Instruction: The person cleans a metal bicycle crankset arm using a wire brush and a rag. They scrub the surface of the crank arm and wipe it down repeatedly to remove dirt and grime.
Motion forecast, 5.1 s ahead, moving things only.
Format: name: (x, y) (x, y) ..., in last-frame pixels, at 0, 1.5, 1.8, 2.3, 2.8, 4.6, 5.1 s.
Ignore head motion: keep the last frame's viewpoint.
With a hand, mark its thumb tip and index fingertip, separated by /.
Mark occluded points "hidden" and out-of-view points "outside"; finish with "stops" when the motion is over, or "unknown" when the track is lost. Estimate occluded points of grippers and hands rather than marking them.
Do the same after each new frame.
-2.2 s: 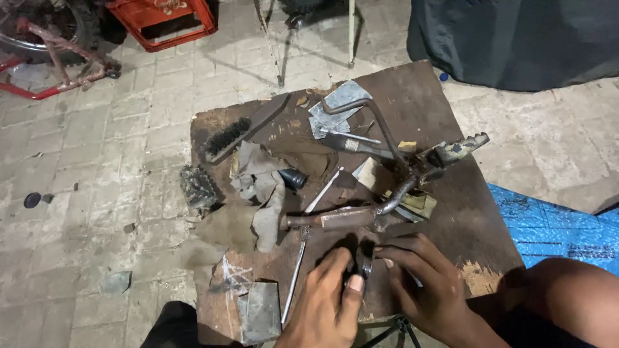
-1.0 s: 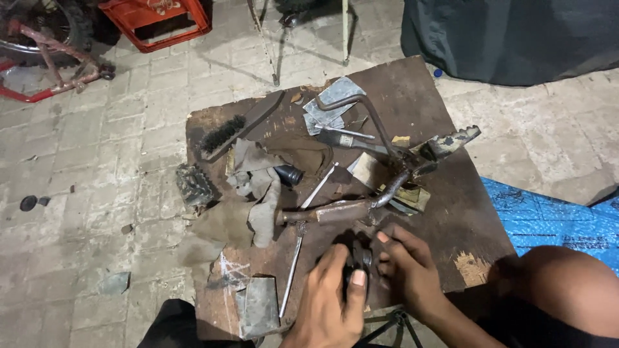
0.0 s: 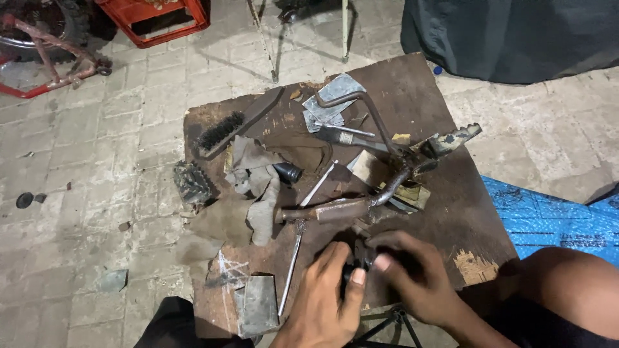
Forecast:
round dark metal disc: (361, 261) (365, 269) (358, 269) (355, 269) (367, 267) (291, 142) (291, 135)
left hand: (362, 269)/(361, 258) (350, 268)/(335, 235) (344, 264)/(346, 245) (347, 266)/(348, 255) (358, 278)/(350, 257) (281, 246)/(282, 241) unknown
right hand: (378, 256)/(369, 245) (376, 270)/(363, 232) (380, 264)/(362, 237) (366, 267)/(364, 235) (374, 256)/(367, 225) (310, 180)/(278, 109) (314, 161)/(286, 140)

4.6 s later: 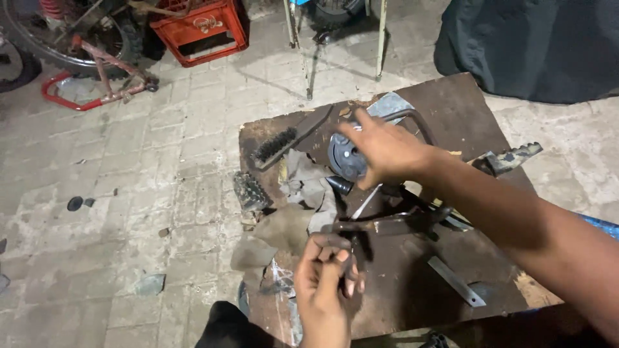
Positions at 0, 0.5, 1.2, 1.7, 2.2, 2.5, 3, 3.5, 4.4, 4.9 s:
round dark metal disc: (348, 155) (347, 148) (348, 151) (373, 142) (407, 170) (450, 175) (454, 208) (472, 237) (480, 268) (489, 268)
black tubular handle: (339, 185) (339, 185) (339, 185) (351, 170) (325, 162) (383, 195) (401, 220) (412, 236) (428, 279) (447, 279)
right hand: (366, 192)/(336, 124) (369, 173)/(341, 153) (364, 185)/(339, 147) (370, 171)/(384, 111) (428, 167)/(419, 156) (474, 160)/(440, 151) (459, 173)/(424, 200) (498, 207)/(436, 179) (505, 279)/(474, 250) (496, 236)/(441, 235)

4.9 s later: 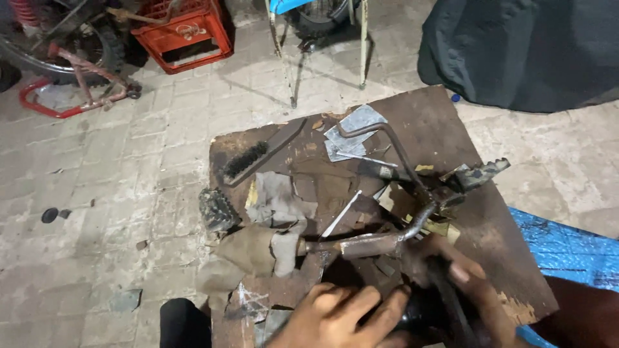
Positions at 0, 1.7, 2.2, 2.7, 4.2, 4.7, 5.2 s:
round dark metal disc: (452, 304) hidden hidden (439, 325) (368, 326) (426, 296) (442, 273)
black tubular handle: (411, 314) hidden hidden hidden hidden (372, 299) (380, 289)
right hand: (458, 270)/(407, 264) outside (419, 326)/(438, 335) (446, 337)/(412, 321) (329, 267)/(333, 270) (385, 232)/(374, 242) (405, 205)/(416, 248)

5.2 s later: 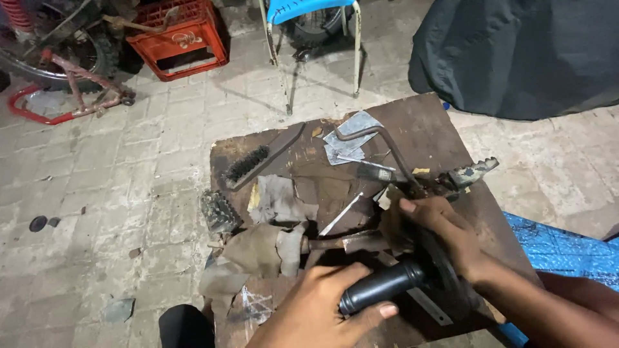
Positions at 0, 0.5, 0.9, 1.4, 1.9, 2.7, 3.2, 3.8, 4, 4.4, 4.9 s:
round dark metal disc: (438, 268) (422, 308) (442, 316) (401, 283) (296, 151) (274, 134) (280, 128) (280, 132) (287, 127) (294, 135) (292, 171)
black tubular handle: (380, 286) (379, 303) (404, 315) (384, 287) (300, 201) (278, 173) (284, 161) (282, 165) (283, 161) (262, 113) (283, 154)
left hand: (392, 309)/(374, 297) (391, 319)/(397, 296) (400, 341)/(393, 303) (387, 301)/(381, 268) (312, 172)/(314, 159) (296, 161)/(285, 141) (284, 144)/(280, 135) (264, 134)/(257, 136) (269, 137)/(256, 133) (278, 133)/(284, 129) (301, 195)/(296, 187)
right hand: (402, 205)/(413, 246) (388, 256)/(416, 278) (408, 261)/(440, 282) (388, 217)/(387, 228) (418, 179)/(401, 177) (385, 222)/(385, 208) (378, 234)/(378, 208) (379, 238)/(377, 210) (378, 240)/(376, 209) (380, 245)/(379, 203) (381, 247)/(376, 210)

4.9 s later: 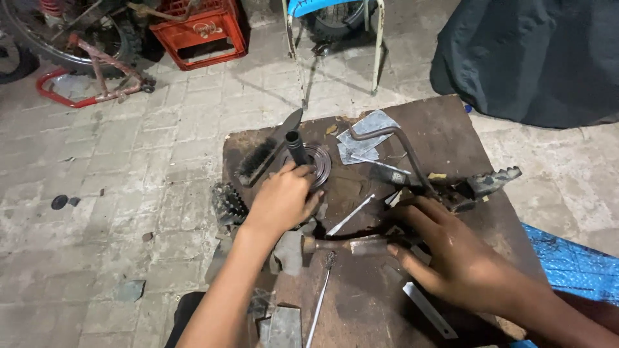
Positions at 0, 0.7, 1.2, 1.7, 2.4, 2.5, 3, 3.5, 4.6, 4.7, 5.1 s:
dirty grey-brown rag: (286, 251) (286, 251) (289, 244) (300, 229) (284, 246) (285, 247) (286, 244) (280, 240) (279, 243) (280, 246) (273, 248)
flat steel strip: (429, 310) (426, 306) (424, 280) (414, 282) (436, 303) stops
left hand: (313, 192)/(308, 183) (326, 253)/(319, 228) (301, 263)/(302, 235) (304, 237)/(314, 217) (379, 266)/(368, 220) (375, 263)/(364, 229) (365, 265)/(362, 228) (357, 268)/(342, 246) stops
right hand: (392, 253)/(390, 214) (434, 326)/(425, 291) (435, 299)/(421, 289) (407, 286)/(410, 275) (416, 270)/(416, 257) (419, 259)/(408, 235) (406, 270)/(396, 248) (391, 268)/(385, 259) (392, 262)/(395, 257) (389, 256)/(394, 252) (366, 247)/(375, 238)

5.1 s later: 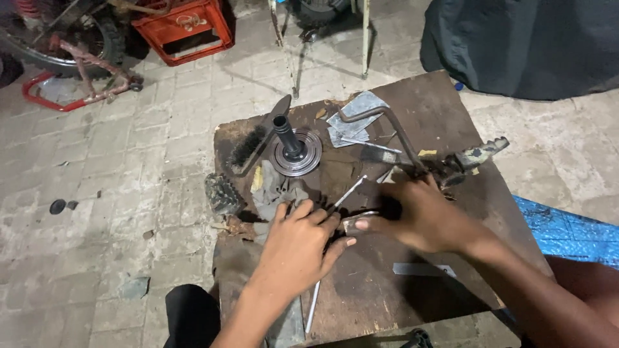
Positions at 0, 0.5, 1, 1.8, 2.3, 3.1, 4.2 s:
dirty grey-brown rag: (265, 230) (270, 235) (255, 230) (246, 236) stops
left hand: (350, 245)/(334, 226) (248, 224)/(265, 213) (227, 200)/(245, 210) (348, 242)/(327, 224) stops
right hand: (357, 224)/(366, 216) (375, 224)/(373, 209) (366, 223)/(381, 221) (366, 231)/(370, 208) (376, 241)/(372, 209) (376, 234)/(371, 218) (364, 238)/(372, 221)

